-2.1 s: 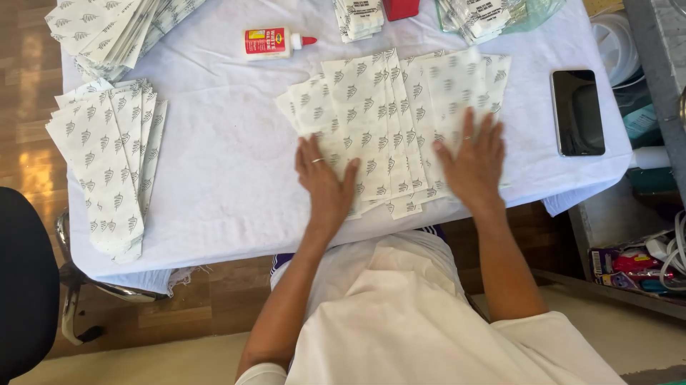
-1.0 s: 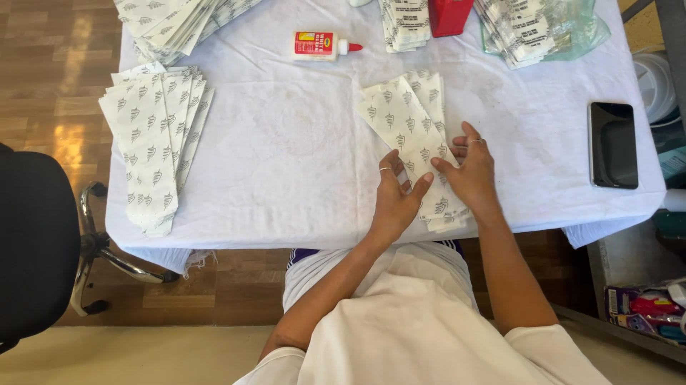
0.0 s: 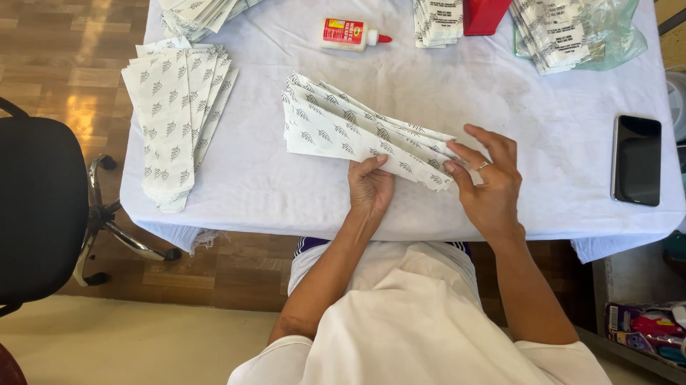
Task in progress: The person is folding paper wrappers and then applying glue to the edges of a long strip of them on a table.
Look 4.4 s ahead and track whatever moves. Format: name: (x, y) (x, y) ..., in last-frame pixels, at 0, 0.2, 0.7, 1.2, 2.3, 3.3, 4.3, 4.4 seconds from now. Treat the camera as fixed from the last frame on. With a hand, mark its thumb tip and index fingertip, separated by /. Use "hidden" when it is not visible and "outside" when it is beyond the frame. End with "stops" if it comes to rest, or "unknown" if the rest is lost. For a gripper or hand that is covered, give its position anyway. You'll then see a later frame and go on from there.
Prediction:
bunch of leaf-print paper wrappers: (364, 134) (368, 137) (398, 144) (405, 165) (415, 166) (414, 164) (454, 189) (469, 226)
left hand: (388, 158)/(365, 128) (388, 157)/(364, 127) (347, 152)/(318, 128) (357, 170)/(336, 135) (375, 172)/(355, 140) (374, 169)/(359, 140) (391, 179)/(362, 109) (490, 264)/(479, 183)
right hand: (451, 160)/(450, 143) (444, 180)/(475, 128) (458, 159)/(473, 138) (460, 173)/(480, 142) (504, 152)/(504, 150) (485, 169)/(511, 130) (523, 193)/(555, 170) (515, 237)/(560, 196)

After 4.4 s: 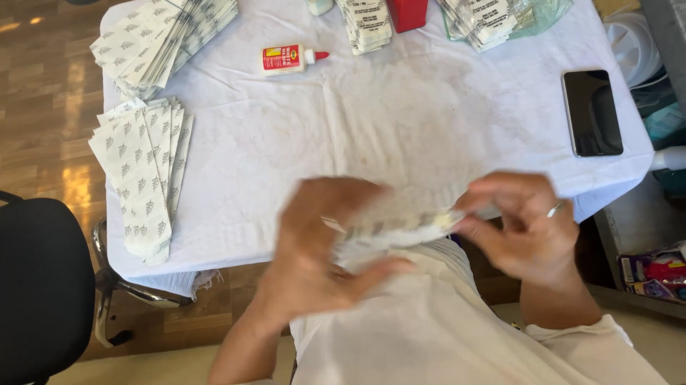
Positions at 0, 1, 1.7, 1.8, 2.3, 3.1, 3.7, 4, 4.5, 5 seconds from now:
bunch of leaf-print paper wrappers: (397, 230) (384, 290) (394, 288) (392, 281) (373, 256) (409, 216) outside hidden hidden hidden
fanned pile of leaf-print wrappers: (144, 171) (144, 171) (144, 171) (144, 171) (144, 171) (144, 171) (144, 171) (143, 167) (186, 175) (191, 175)
left hand: (412, 265)/(382, 192) (336, 282)/(362, 287) (388, 278)/(398, 272) (384, 268)/(390, 265) (343, 229)/(373, 234) (288, 194)/(290, 192) (127, 223)/(125, 240) (122, 214)/(110, 209) (270, 200)/(238, 178) (337, 193)/(328, 169)
right hand: (453, 228)/(479, 182) (488, 267)/(492, 238) (424, 273)/(418, 264) (425, 265)/(417, 252) (396, 233)/(398, 229) (433, 165)/(409, 149) outside (382, 44)/(371, 20) (386, 145)/(382, 127) (380, 218)/(372, 188)

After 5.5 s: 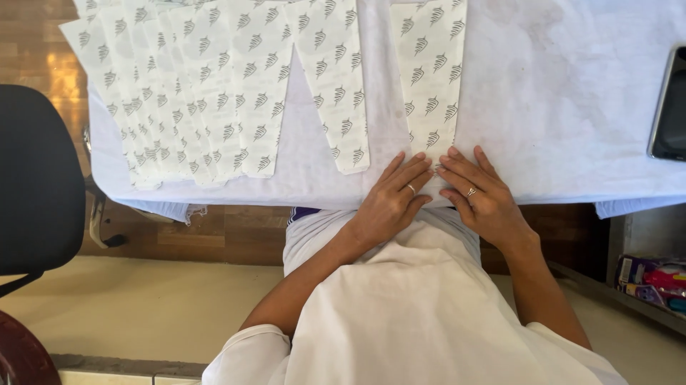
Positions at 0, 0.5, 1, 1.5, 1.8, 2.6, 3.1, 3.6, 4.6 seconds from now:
leaf-print paper wrapper: (429, 73) (440, 89) (440, 89) (441, 87) (442, 90) (562, 91) (562, 91) (562, 91) (587, 68)
leaf-print paper wrapper: (332, 77) (332, 77) (332, 77) (332, 77) (332, 77) (418, 91) (409, 96) (410, 97) (441, 83)
left hand: (432, 193)/(434, 171) (432, 195)/(428, 189) (426, 185)/(428, 177) (421, 186)/(430, 177) (421, 186)/(432, 177) (425, 195)/(420, 157) (406, 199)/(406, 184) (409, 197)/(403, 196) (437, 184)/(449, 148)
right hand: (439, 191)/(437, 171) (442, 194)/(445, 191) (442, 186)/(448, 185) (440, 182)/(436, 169) (461, 179)/(444, 167) (489, 175)/(490, 158) (418, 201)/(421, 183) (425, 197)/(427, 194) (539, 165)/(554, 147)

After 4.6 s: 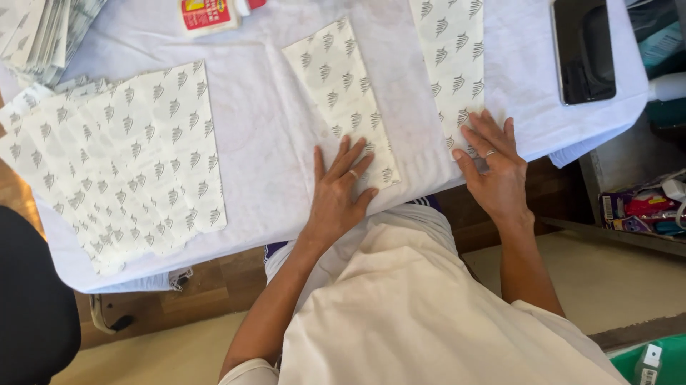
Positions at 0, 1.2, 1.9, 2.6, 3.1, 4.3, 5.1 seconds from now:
fanned pile of leaf-print wrappers: (123, 166) (123, 166) (86, 191) (92, 184) stops
leaf-print paper wrapper: (452, 56) (497, 52) (519, 63) stops
leaf-print paper wrapper: (341, 102) (444, 77) (476, 75) stops
leaf-print paper wrapper: hidden hidden (303, 112) (356, 101) (353, 109) (421, 72) (429, 86)
leaf-print paper wrapper: hidden hidden (221, 127) (255, 130) stops
left hand: (375, 190)/(373, 155) (454, 161)/(446, 123) (290, 160)/(241, 139) (368, 204)/(366, 191) (370, 203)/(365, 199) (439, 162)/(445, 144) (300, 171)/(307, 141)
right hand: (456, 148)/(463, 128) (516, 136)/(523, 120) (374, 176)/(364, 160) (375, 205)/(369, 189) (379, 202)/(377, 198) (488, 150)/(489, 127) (460, 156)/(461, 140)

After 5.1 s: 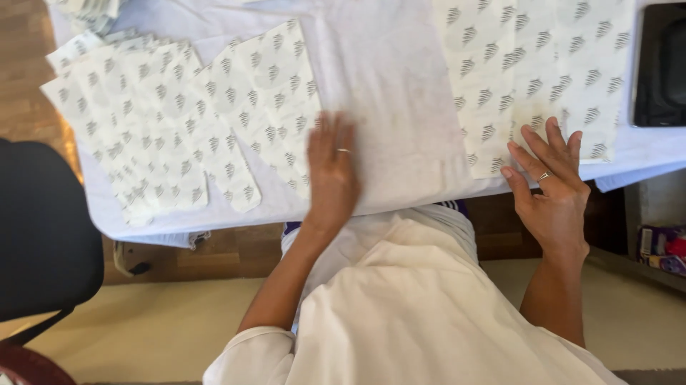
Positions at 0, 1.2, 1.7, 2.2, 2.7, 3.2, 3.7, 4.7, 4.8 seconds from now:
leaf-print paper wrapper: (292, 98) (370, 107) (370, 108) (391, 92) (441, 85) (427, 99) stops
leaf-print paper wrapper: (249, 112) (249, 112) (249, 112) (249, 112) (249, 112) (253, 115) (386, 91) (382, 107) (381, 107)
left hand: (334, 154)/(346, 124) (381, 203)/(379, 197) (385, 193)/(381, 189) (398, 184)/(414, 165) (439, 172)/(461, 154) (303, 160)/(286, 137) (421, 156)/(409, 126) (401, 189)/(398, 185) (400, 188)/(398, 184)
right hand: (506, 164)/(512, 148) (392, 201)/(393, 197) (392, 191)/(396, 190) (476, 171)/(469, 145) (488, 175)/(491, 146) (450, 182)/(448, 163) (445, 183)/(443, 160) (410, 188)/(415, 187) (409, 187)/(415, 186)

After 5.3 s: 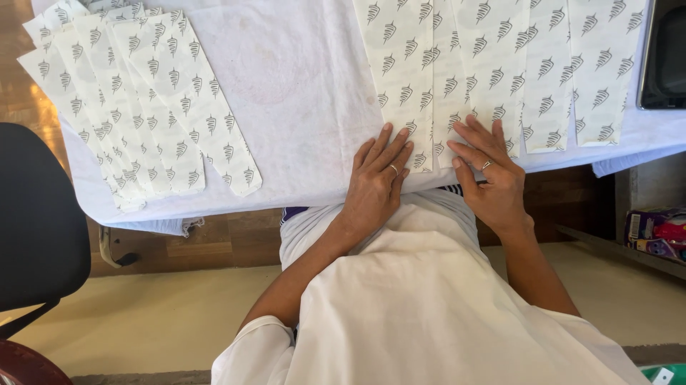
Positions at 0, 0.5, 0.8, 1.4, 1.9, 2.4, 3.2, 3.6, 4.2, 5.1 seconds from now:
leaf-print paper wrapper: (204, 105) (204, 105) (233, 99) (358, 81) (361, 79) (360, 80) stops
leaf-print paper wrapper: hidden hidden (163, 109) (163, 109) (163, 109) (163, 109) (163, 109) (163, 109) (287, 83) (296, 97)
left hand: (404, 167)/(413, 143) (319, 153)/(324, 132) (277, 159)/(268, 128) (396, 152)/(388, 120) (370, 166)/(366, 138) (370, 182)/(368, 162) (368, 172)/(365, 171) (320, 165)/(329, 159) (355, 160)/(299, 128) (320, 192)/(317, 181)
right hand: (456, 155)/(449, 143) (420, 170)/(416, 150) (411, 173)/(405, 155) (410, 172)/(404, 154) (411, 172)/(405, 154) (381, 183)/(377, 169) (379, 174)/(384, 173) (382, 174)/(377, 170) (385, 176)/(373, 166) (332, 188)/(331, 180)

